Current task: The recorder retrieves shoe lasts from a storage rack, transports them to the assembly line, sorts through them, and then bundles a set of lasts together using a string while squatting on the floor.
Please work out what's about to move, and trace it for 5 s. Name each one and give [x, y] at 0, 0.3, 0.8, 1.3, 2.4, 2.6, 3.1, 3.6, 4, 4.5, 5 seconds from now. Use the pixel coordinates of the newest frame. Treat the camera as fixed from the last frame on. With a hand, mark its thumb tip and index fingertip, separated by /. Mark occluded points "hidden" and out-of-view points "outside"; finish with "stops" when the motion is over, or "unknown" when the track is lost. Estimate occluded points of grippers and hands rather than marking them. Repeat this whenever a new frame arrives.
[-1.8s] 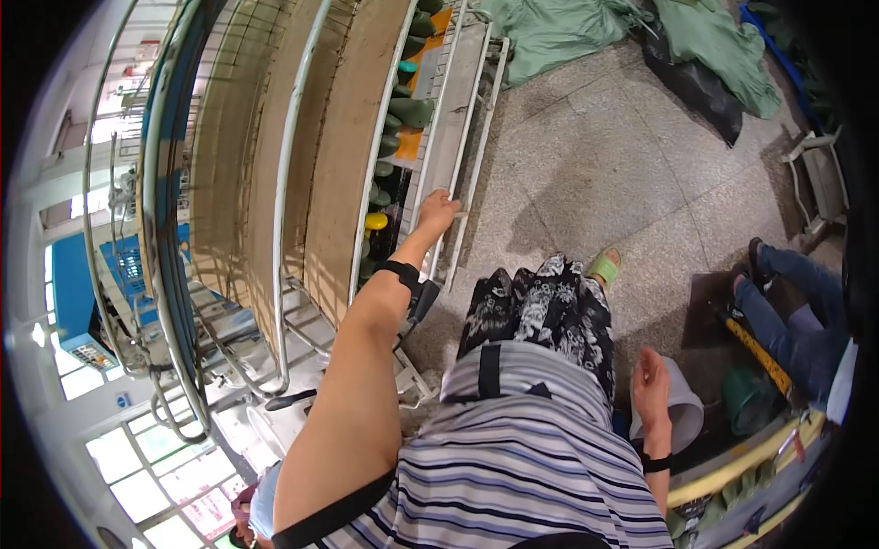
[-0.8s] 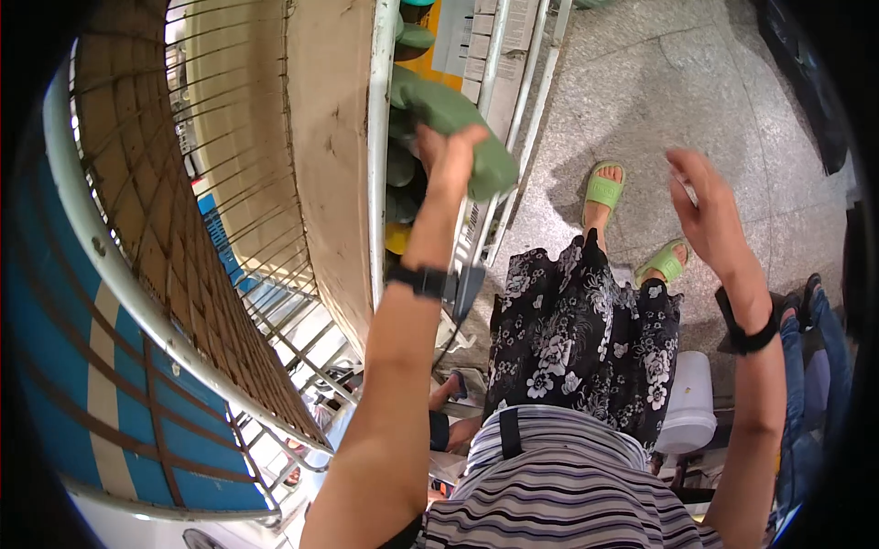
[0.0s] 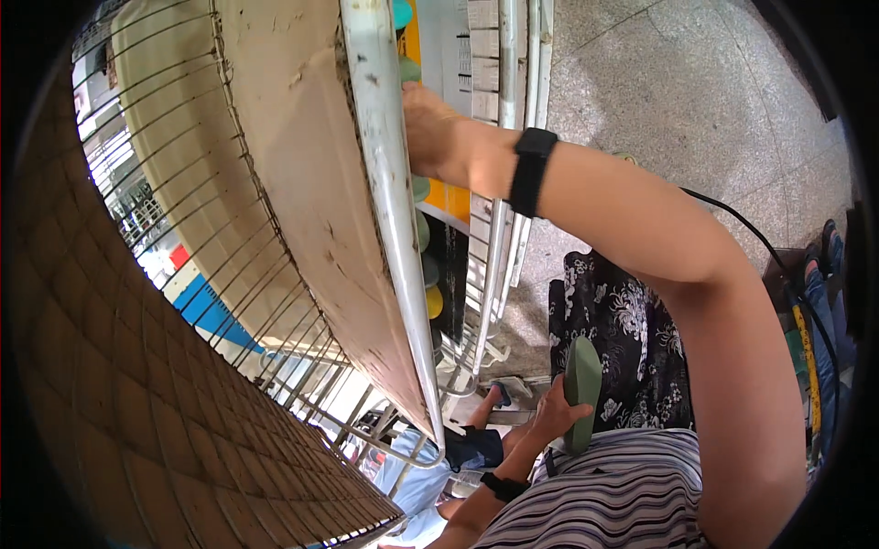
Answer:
green shoe last: [581, 393] [595, 388] [594, 384] [601, 373] [639, 499] [624, 519] [627, 515] [647, 517] stops
green shoe last: hidden hidden [457, 57] [739, 352] [611, 514] [615, 520] stops
left hand: [602, 401]/[587, 369] [599, 403]/[585, 374] [599, 398]/[586, 369] [609, 381]/[603, 349] [631, 497]/[649, 487] [616, 518]/[633, 509] [620, 515]/[637, 509] [642, 520]/[655, 521] [636, 513]/[649, 515] [629, 508]/[642, 509] [628, 509]/[641, 511]
right hand: [421, 81]/[419, 77] [420, 48]/[413, 38] [494, 61]/[491, 45] [766, 364]/[771, 325] [606, 521]/[612, 515] [618, 517]/[625, 515] [635, 507]/[648, 508] [623, 510]/[632, 515] [595, 536]/[593, 538] [599, 515]/[598, 518] [636, 515]/[633, 525]

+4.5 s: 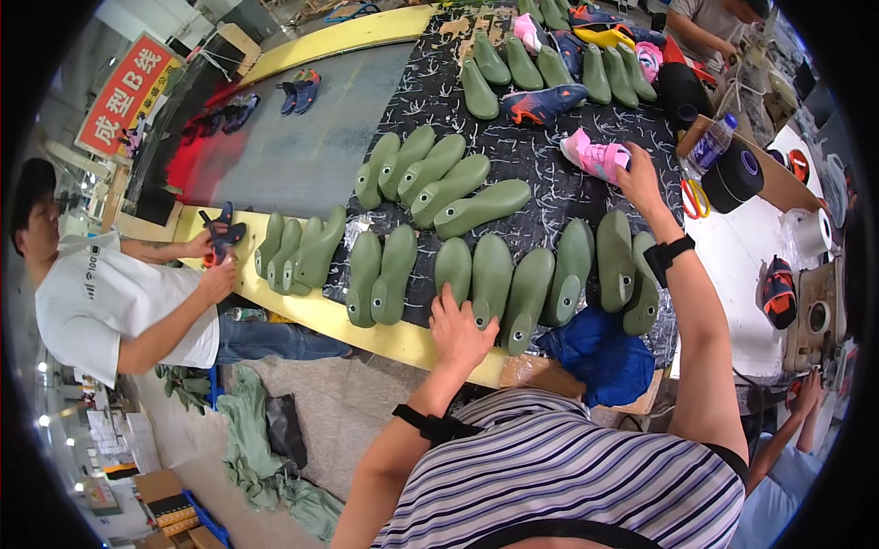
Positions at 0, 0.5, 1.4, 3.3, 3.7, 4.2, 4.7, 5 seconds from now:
green shoe last: [490, 279] [490, 279] [490, 279] [491, 295] [499, 285] [423, 138] [415, 47] hidden
navy and orange sneaker: [543, 104] [538, 105] [337, 155] [278, 200] stops
left hand: [492, 322]/[467, 306] [492, 327]/[467, 308] [492, 323]/[469, 303] [487, 338]/[471, 293] [472, 334]/[464, 295] [468, 317]/[474, 286] [470, 326]/[477, 295] [463, 316]/[473, 287]
right hand: [620, 164]/[627, 141] [540, 114]/[540, 80] [350, 129]/[335, 110] [484, 260]/[507, 248] [529, 243]/[529, 236] [459, 158]/[457, 162] [414, 112]/[415, 118] [545, 178]/[543, 181]

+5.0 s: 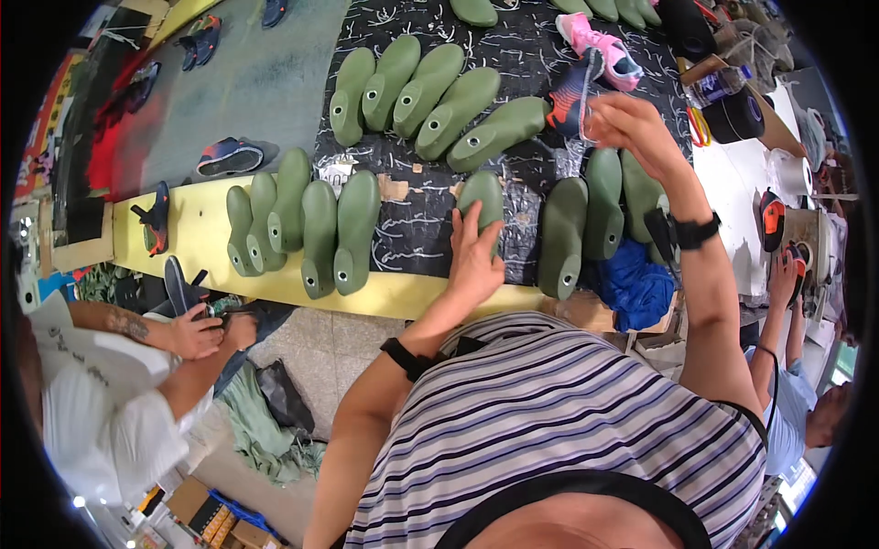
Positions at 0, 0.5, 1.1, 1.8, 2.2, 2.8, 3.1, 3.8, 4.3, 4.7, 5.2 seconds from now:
green shoe last: [479, 209] [416, 238] stops
green shoe last: [562, 236] [562, 236] [467, 210] [460, 213] stops
green shoe last: [603, 202] [602, 198] [567, 222] [439, 46] outside stops
green shoe last: [640, 195] [640, 195] [640, 195] [640, 195] [640, 195] [640, 195] [640, 195] [593, 163] [592, 166] [548, 208] [552, 218]
green shoe last: [661, 236] [661, 236] [661, 236] [661, 236] [661, 236] [661, 236] [683, 229] [674, 249] [677, 215] [677, 209] [582, 69]
left hand: [491, 257]/[499, 223] [538, 265]/[532, 223] [485, 263]/[491, 243] [489, 266]/[493, 246] [489, 271]/[495, 252] [479, 257]/[485, 235] [480, 258]/[482, 233] [628, 206]/[607, 170] [604, 209]/[602, 173] [535, 259]/[544, 217] [536, 258]/[510, 227]
right hand: [599, 106]/[586, 105] [610, 164]/[617, 138] [579, 171]/[583, 171] [473, 48]/[464, 50] [400, 22]/[395, 26] [683, 178]/[680, 177] [652, 167]/[661, 157] [659, 180]/[664, 154] [677, 166]/[698, 144] [702, 184]/[692, 181] [623, 93]/[602, 86]

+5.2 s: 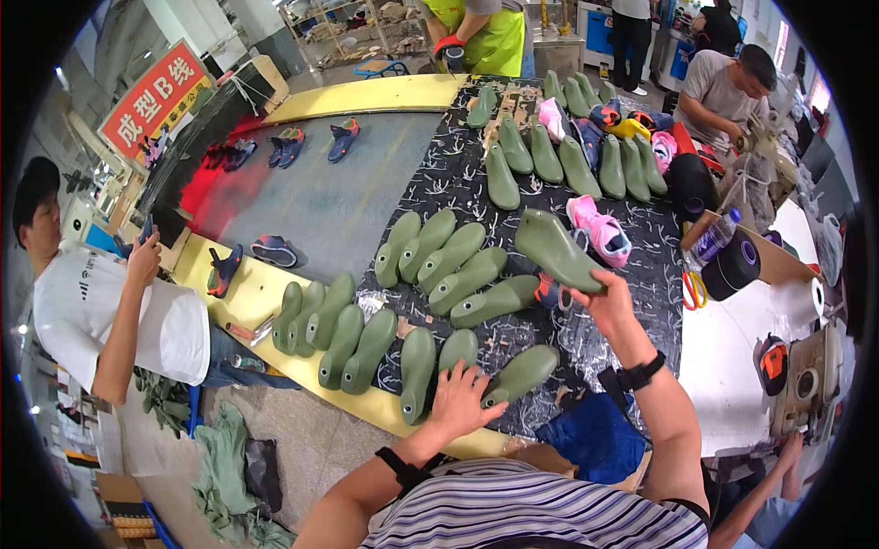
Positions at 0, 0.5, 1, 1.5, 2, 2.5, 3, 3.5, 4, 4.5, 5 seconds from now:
green shoe last: [522, 375] [522, 375] [509, 381] [484, 362] [484, 365] [484, 365] hidden hidden hidden hidden hidden
green shoe last: [556, 251] [536, 114] [536, 114] hidden hidden hidden hidden hidden hidden hidden hidden
left hand: [501, 405]/[486, 378] [502, 407]/[483, 382] [495, 405]/[480, 382] [448, 394]/[433, 367] [410, 424]/[387, 399] outside outside outside outside outside outside
right hand: [597, 269]/[583, 264] [539, 129]/[534, 133] [534, 374]/[534, 359] [498, 378]/[499, 356] [449, 442]/[450, 434] [345, 505]/[349, 501] [347, 444]/[350, 449] [266, 490]/[267, 484] [244, 524]/[246, 522] [240, 524]/[245, 523] outside

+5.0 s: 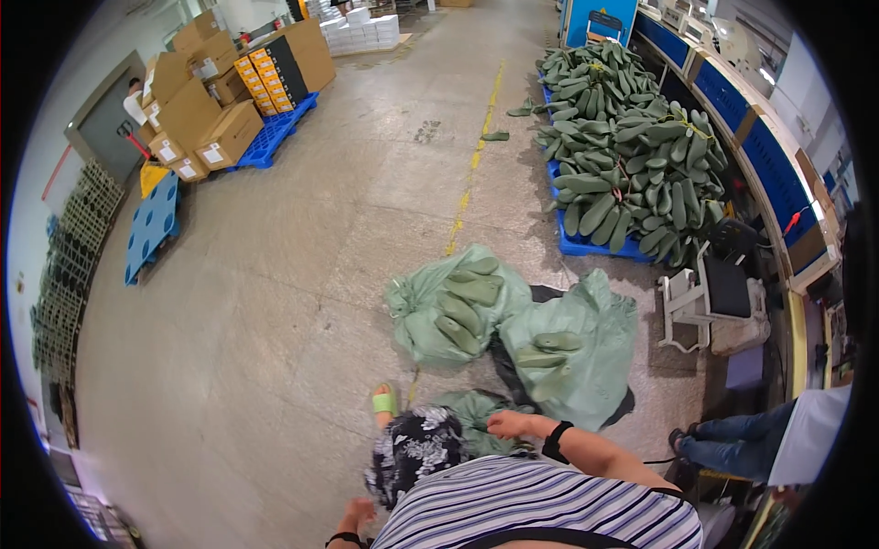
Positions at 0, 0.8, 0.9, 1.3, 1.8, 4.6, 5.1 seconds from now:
left hand: [373, 500]/[372, 503] [265, 353]/[269, 353] [264, 332]/[268, 333] [258, 266]/[261, 268] [317, 77]/[320, 75] outside [430, 55]/[431, 58]
right hand: [488, 431]/[487, 432] [314, 50]/[323, 1] [347, 35]/outside outside outside outside [474, 20]/[477, 24]

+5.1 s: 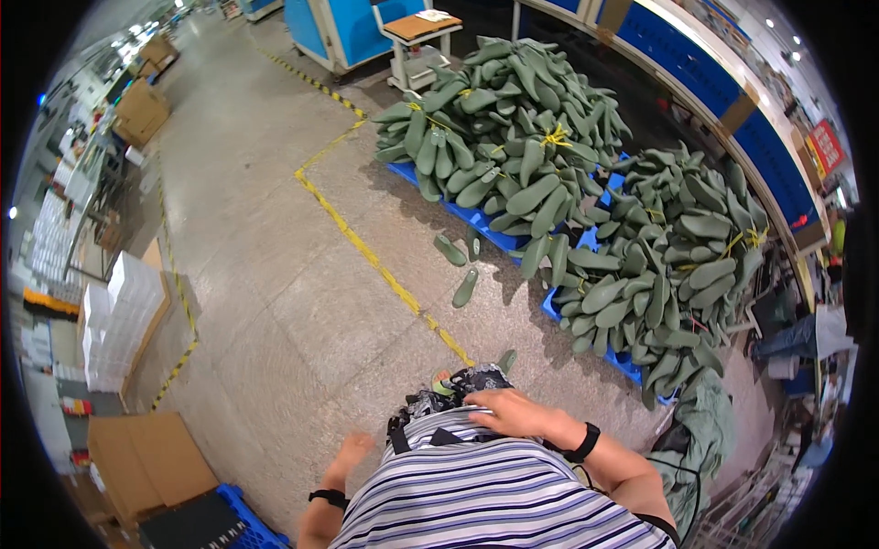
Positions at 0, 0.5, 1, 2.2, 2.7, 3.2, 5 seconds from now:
left hand: [373, 445]/[371, 439] [346, 387]/[349, 387] [357, 393]/[358, 397] [411, 314]/[409, 313] [468, 307]/[466, 303] [560, 301]/[557, 302] [576, 286]/[573, 286]
right hand: [473, 418]/[468, 400] [477, 397]/[479, 387] [496, 336]/[500, 335] [527, 299]/[528, 304] [545, 294]/[545, 299] [585, 243]/[587, 246] [604, 228]/[607, 240]

